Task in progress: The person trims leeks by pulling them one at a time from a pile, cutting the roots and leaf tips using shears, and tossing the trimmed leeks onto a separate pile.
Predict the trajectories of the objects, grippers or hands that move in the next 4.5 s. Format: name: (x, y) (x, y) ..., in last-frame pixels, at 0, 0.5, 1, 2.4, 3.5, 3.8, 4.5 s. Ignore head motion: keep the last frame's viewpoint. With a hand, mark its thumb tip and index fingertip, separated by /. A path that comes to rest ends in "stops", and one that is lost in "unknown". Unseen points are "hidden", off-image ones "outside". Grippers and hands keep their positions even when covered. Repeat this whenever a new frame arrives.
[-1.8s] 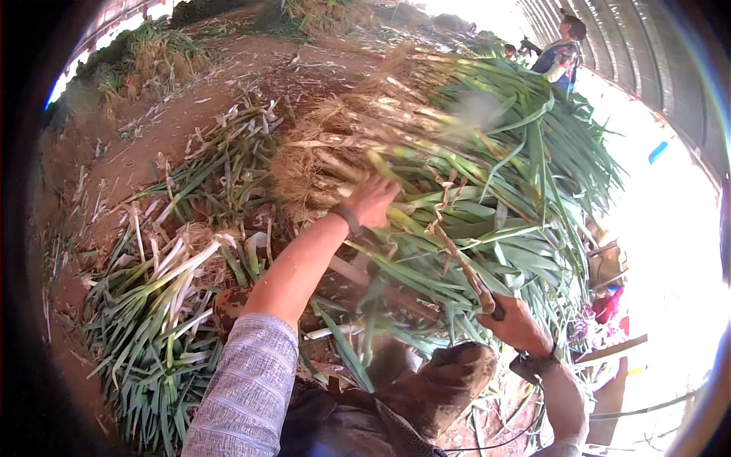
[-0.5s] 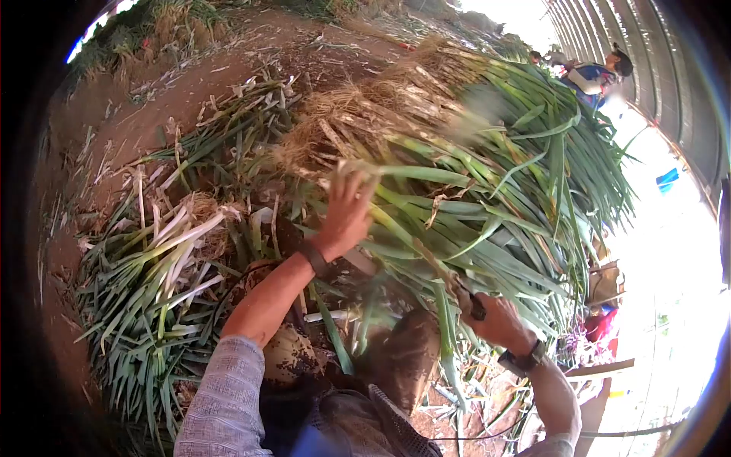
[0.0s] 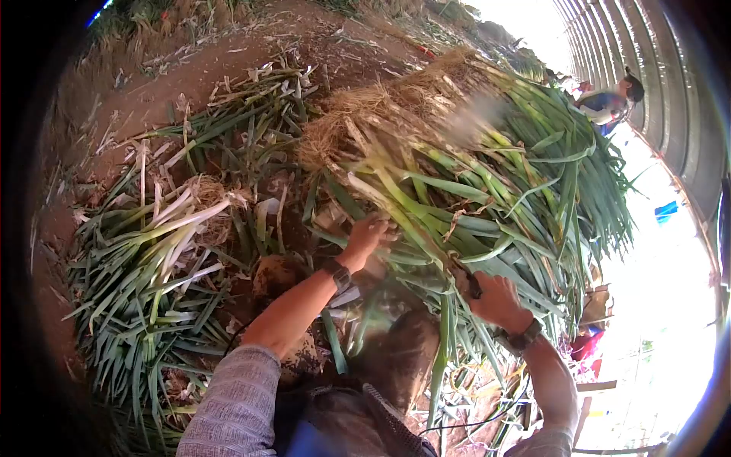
black-handled metal trimming tool: (460, 272) (461, 269) (431, 256) (458, 345) (404, 297) (403, 311) (413, 312)
long leek with white stem: (405, 226) (411, 232) (406, 260) (353, 270) (370, 277) (363, 299) (368, 324)
left hand: (390, 218)/(390, 214) (378, 210)/(390, 213) (400, 253)/(409, 255) (331, 214)/(342, 219) (358, 251)/(361, 255) (363, 276)/(370, 279) (372, 306)/(376, 309)
right hand: (465, 286)/(475, 283) (468, 276)/(477, 277) (442, 269)/(448, 261) (462, 361)/(473, 361) (408, 310)/(418, 305) (409, 331)/(420, 320) (415, 329)/(421, 316)

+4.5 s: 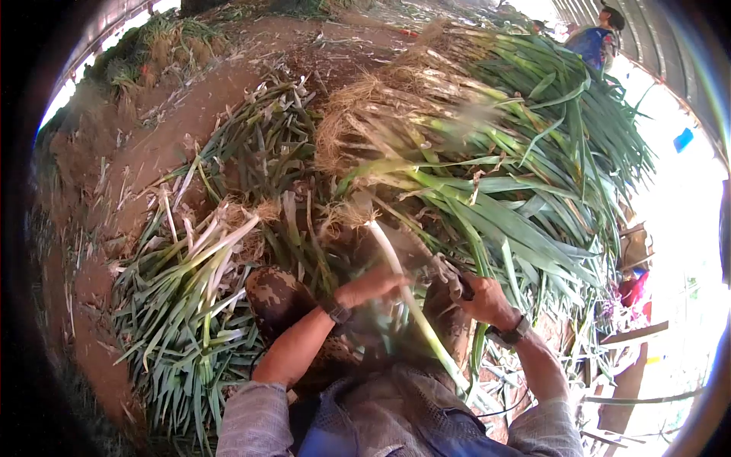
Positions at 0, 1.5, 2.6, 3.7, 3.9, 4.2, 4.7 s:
black-handled metal trimming tool: (450, 276) (461, 275) (457, 279) (400, 295) (396, 302) (390, 291) (378, 255)
thin short-leaved leek: (311, 234) (311, 234) (289, 248) (320, 237) (313, 246) (325, 242) (322, 228)
left hand: (409, 278)/(415, 281) (367, 195)/(368, 198) (295, 246)/(293, 248) (307, 234)/(327, 227) (302, 239)/(320, 232) (317, 241)/(327, 233) (331, 252)/(336, 249)
right hand: (455, 293)/(458, 280) (459, 296)/(461, 298) (466, 317)/(467, 297) (412, 307)/(414, 293) (403, 313)/(407, 299) (397, 302)/(404, 288) (390, 272)/(393, 250)

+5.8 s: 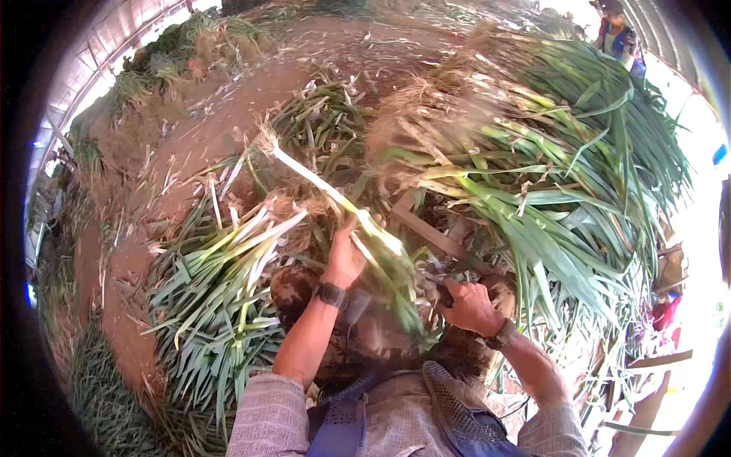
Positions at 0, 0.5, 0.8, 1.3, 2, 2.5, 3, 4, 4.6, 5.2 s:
black-handled metal trimming tool: (434, 288) (431, 260) (431, 262) (442, 266) (443, 268) (557, 258) (620, 305) (500, 263) (576, 201) (525, 313)
thin short-leaved leek: (360, 217) (379, 217) (379, 214) (407, 219) (400, 227) (541, 259) hidden hidden hidden hidden
peeled leek skin and leaves: hidden hidden hidden (343, 224) (365, 193) (375, 202) (338, 162) hidden hidden hidden
leek with broad fanned leaves: (482, 197) (482, 197) (482, 197) (482, 197) (482, 197) (482, 197) (482, 197) (483, 201) (481, 198) (472, 273)
left hand: (351, 210)/(364, 207) (387, 230)/(399, 229) (388, 234)/(396, 229) (320, 201)/(325, 208) (396, 214)/(406, 213) (367, 177)/(376, 178) (343, 152)/(331, 161) (503, 228)/(508, 244) (454, 166)/(455, 170) (461, 244)/(460, 251)
right hand: (442, 301)/(450, 287) (438, 275)/(442, 255) (433, 280)/(441, 261) (446, 289)/(445, 276) (443, 288)/(451, 277) (535, 271)/(533, 254) (601, 333)/(597, 329) (485, 304)/(490, 288) (582, 224)/(591, 210) (531, 339)/(544, 331)

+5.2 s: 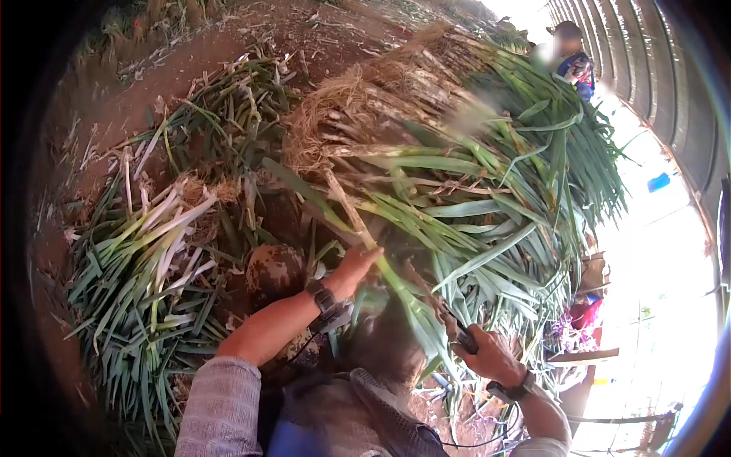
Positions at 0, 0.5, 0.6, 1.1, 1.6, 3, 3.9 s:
black-handled metal trimming tool: (448, 320) (418, 272) (408, 265) (391, 237) (441, 268) (389, 132) (452, 301)
leek with broad fanned leaves: (388, 274) (390, 272) (387, 270) (384, 267) (352, 256) (344, 296) (343, 268)
thick leek with long leaves: hidden hidden hidden hidden (393, 219) (380, 275) (360, 265)
left hand: (379, 245)/(377, 252) (375, 247)/(379, 252) (374, 246)/(378, 251) (376, 248)/(378, 254) (339, 206)/(339, 212) (348, 253)/(348, 258) (341, 213)/(354, 214)
right hand: (455, 346)/(468, 338) (426, 290)/(435, 277) (417, 277)/(425, 263) (396, 248)/(409, 236) (453, 284)/(464, 272) (385, 142)/(404, 141) (463, 332)/(466, 325)

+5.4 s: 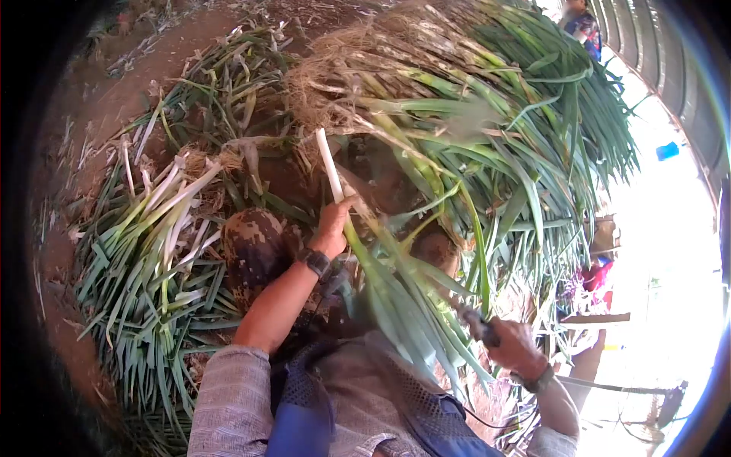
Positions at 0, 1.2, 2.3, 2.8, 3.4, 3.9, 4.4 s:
black-handled metal trimming tool: (468, 315) (447, 285) (428, 225) (431, 232) (445, 213) (470, 150) (481, 134)
leek with broad fanned leaves: (356, 246) (366, 256) (378, 256) (375, 248) (377, 238) (397, 268) (401, 272)
thick leek with long leaves: (391, 246) (406, 257) (409, 248) (404, 247) (400, 245) (423, 260) (430, 263)
left hand: (356, 190)/(357, 197) (367, 201)/(370, 211) (383, 209)/(388, 212) (378, 204)/(388, 209) (377, 202)/(401, 209) (413, 237)/(415, 233) (426, 249)/(428, 240)
right hand: (489, 335)/(493, 327) (459, 301)/(465, 291) (433, 238)/(444, 230) (443, 246)/(449, 232) (454, 224)/(462, 214) (479, 173)/(489, 169) (494, 147)/(495, 141)

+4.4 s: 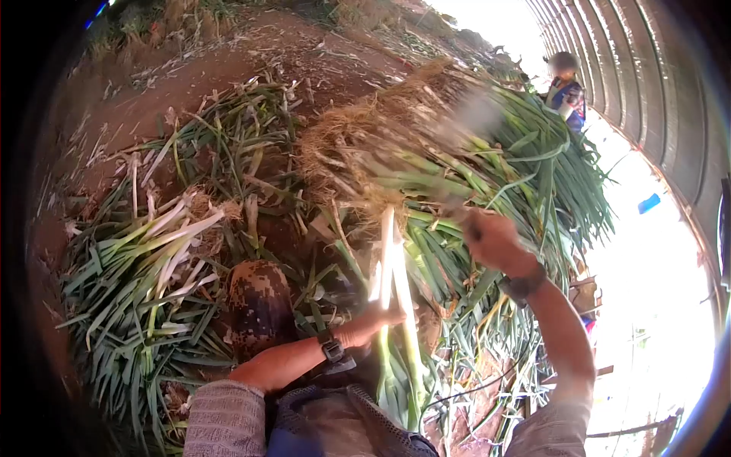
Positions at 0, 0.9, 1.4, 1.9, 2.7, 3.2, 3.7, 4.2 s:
black-handled metal trimming tool: (459, 215) (438, 302) (430, 304) (424, 289) (466, 208) (454, 224) (424, 330) (447, 315)
leek with broad fanned leaves: (383, 331) (370, 326) (366, 323) (351, 290) (358, 295) (374, 313) (324, 245) (190, 157)
thick leek with long leaves: (409, 326) (401, 326) (392, 325) (362, 296) (366, 305) (387, 318) (335, 245) (201, 150)
left hand: (406, 312)/(409, 305) (382, 289)/(392, 291) (374, 282)/(382, 287) (352, 248)/(368, 263) (355, 249)/(373, 260) (381, 272)/(394, 285) (316, 185)/(322, 195) (135, 84)/(144, 87)
right hand: (469, 226)/(471, 220) (450, 316)/(455, 308) (439, 318)/(444, 311) (434, 304)/(442, 294) (460, 230)/(464, 238) (456, 246)/(454, 245) (435, 347)/(437, 332) (451, 326)/(454, 325)

